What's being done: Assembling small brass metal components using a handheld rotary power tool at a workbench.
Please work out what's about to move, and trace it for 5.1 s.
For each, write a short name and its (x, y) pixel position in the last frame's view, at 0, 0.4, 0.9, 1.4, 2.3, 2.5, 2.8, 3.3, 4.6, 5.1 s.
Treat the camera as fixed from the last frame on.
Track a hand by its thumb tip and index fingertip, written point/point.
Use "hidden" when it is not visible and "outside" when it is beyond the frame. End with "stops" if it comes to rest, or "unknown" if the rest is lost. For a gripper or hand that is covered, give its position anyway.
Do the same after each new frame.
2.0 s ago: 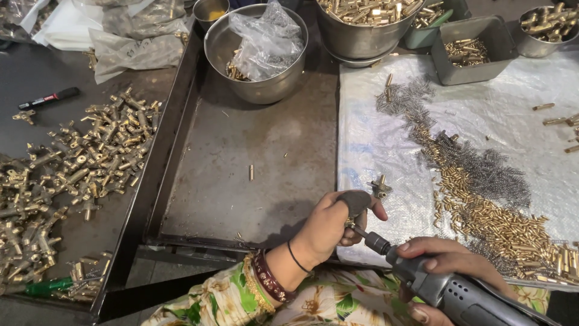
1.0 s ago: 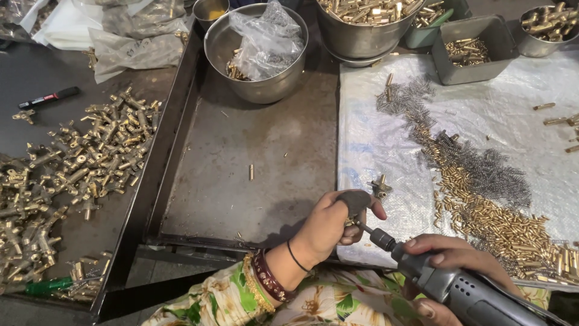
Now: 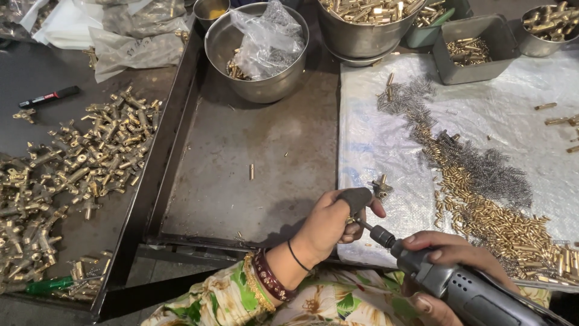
left hand: (364, 193)/(378, 215) (365, 191)/(378, 215) (365, 192)/(378, 215) (365, 191)/(377, 214) (365, 192)/(378, 216) (364, 193)/(378, 211) (361, 192)/(375, 206) (362, 192)/(374, 208) (359, 190)/(372, 208) (357, 188)/(370, 206)
right hand: (413, 292)/(434, 256) (415, 285)/(432, 251) (414, 284)/(432, 251) (415, 284)/(430, 251) (414, 286)/(432, 253) (413, 286)/(431, 251) (413, 285)/(430, 253) (412, 284)/(429, 252) (411, 280)/(425, 248) (413, 282)/(429, 251)

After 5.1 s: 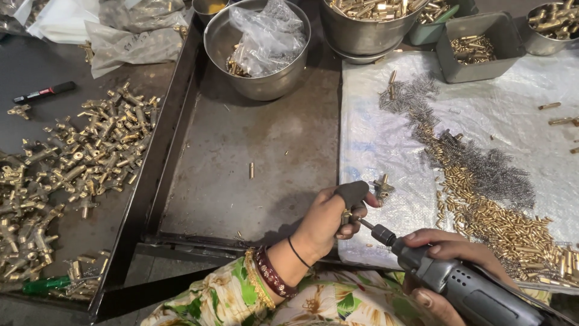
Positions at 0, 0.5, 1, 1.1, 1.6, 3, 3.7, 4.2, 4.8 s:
grey handheld rotary power tool: (461, 282) (464, 286) (466, 290) (466, 290) (465, 299) (482, 279) (485, 280) (430, 297) (435, 287)
brass valve body: (347, 215) (347, 213) (350, 215) (350, 214) (354, 224) (354, 225) hidden hidden hidden
left hand: (360, 187)/(372, 205) (356, 193)/(370, 214) (360, 190)/(376, 219) (356, 183)/(376, 217) (367, 197)/(382, 218) (361, 197)/(382, 210) (195, 155)/(186, 140) (381, 203)/(375, 188) (384, 177)/(388, 177)
right hand: (416, 283)/(432, 252) (417, 288)/(436, 251) (420, 294)/(439, 256) (421, 296)/(438, 257) (417, 299)/(434, 265) (450, 293)/(457, 247) (442, 287)/(458, 251) (389, 292)/(400, 259) (383, 281)/(391, 248)

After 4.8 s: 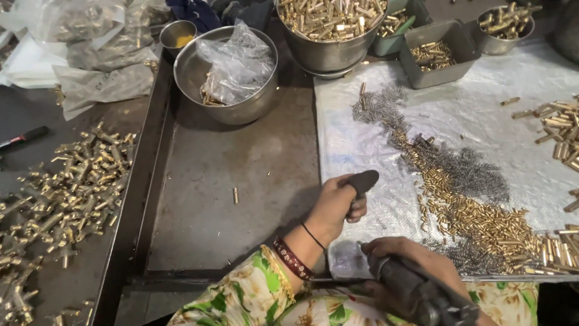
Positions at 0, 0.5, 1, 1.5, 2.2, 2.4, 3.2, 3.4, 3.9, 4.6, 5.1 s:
grey handheld rotary power tool: (419, 289) (451, 236) (449, 237) (411, 250) (412, 255) (421, 257) (477, 283) (475, 299) outside (471, 287) (421, 297)
brass valve body: (353, 199) (343, 190) (343, 197) hidden hidden hidden (343, 232) (343, 241) (347, 244) (334, 222) (381, 286)
left hand: (362, 185)/(366, 185) (352, 169)/(370, 188) (351, 177)/(367, 189) (386, 271)/(406, 210) (414, 285)/(427, 222) (364, 219)/(383, 212) (354, 206)/(380, 219) (362, 216)/(386, 232) (365, 221)/(390, 241) (343, 195)/(365, 214) outside/(431, 283)
right hand: (370, 288)/(374, 255) (417, 247)/(431, 215) (427, 248)/(435, 212) (377, 240)/(379, 215) (377, 247)/(378, 222) (378, 255)/(388, 225) (443, 296)/(447, 248) (433, 305)/(443, 266) outside/(432, 299) (418, 293)/(431, 259) (390, 270)/(381, 240)

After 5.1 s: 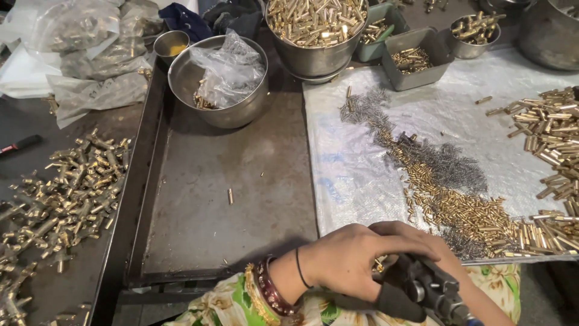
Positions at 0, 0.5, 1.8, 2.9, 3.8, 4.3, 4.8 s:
grey handheld rotary power tool: (416, 276) (426, 258) (466, 259) (468, 269) (444, 245) (440, 250) (442, 250)
brass valve body: (380, 264) (387, 255) (342, 219) (346, 231) hidden hidden hidden
small brass tube: (230, 196) (230, 196) (230, 196) (230, 196) (267, 192) (289, 190) hidden
left hand: (403, 308)/(425, 258) (435, 290)/(428, 234) (345, 185)/(370, 214) (356, 207)/(376, 220) (226, 196)/(219, 182) (284, 211)/(300, 181) (274, 254)/(287, 247)
right hand: (386, 257)/(376, 230) (392, 249)/(387, 221) (428, 270)/(430, 232) (434, 281)/(433, 240) (403, 251)/(405, 229) (397, 256)/(399, 233) (396, 259)/(399, 235)

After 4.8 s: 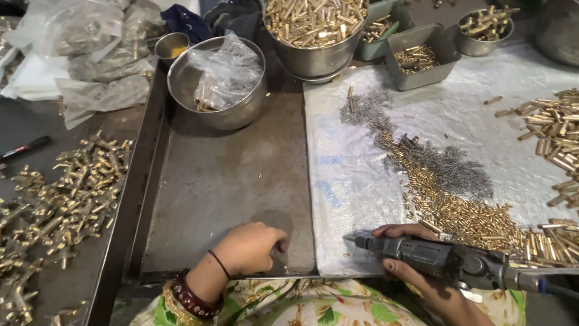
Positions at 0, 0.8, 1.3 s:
grey handheld rotary power tool: (434, 256) (442, 245) (369, 190)
left hand: (267, 256)/(281, 249) (348, 241)/(360, 217) (342, 236)/(339, 219)
right hand: (387, 264)/(390, 239) (411, 244)/(403, 217) (364, 225)/(361, 208)

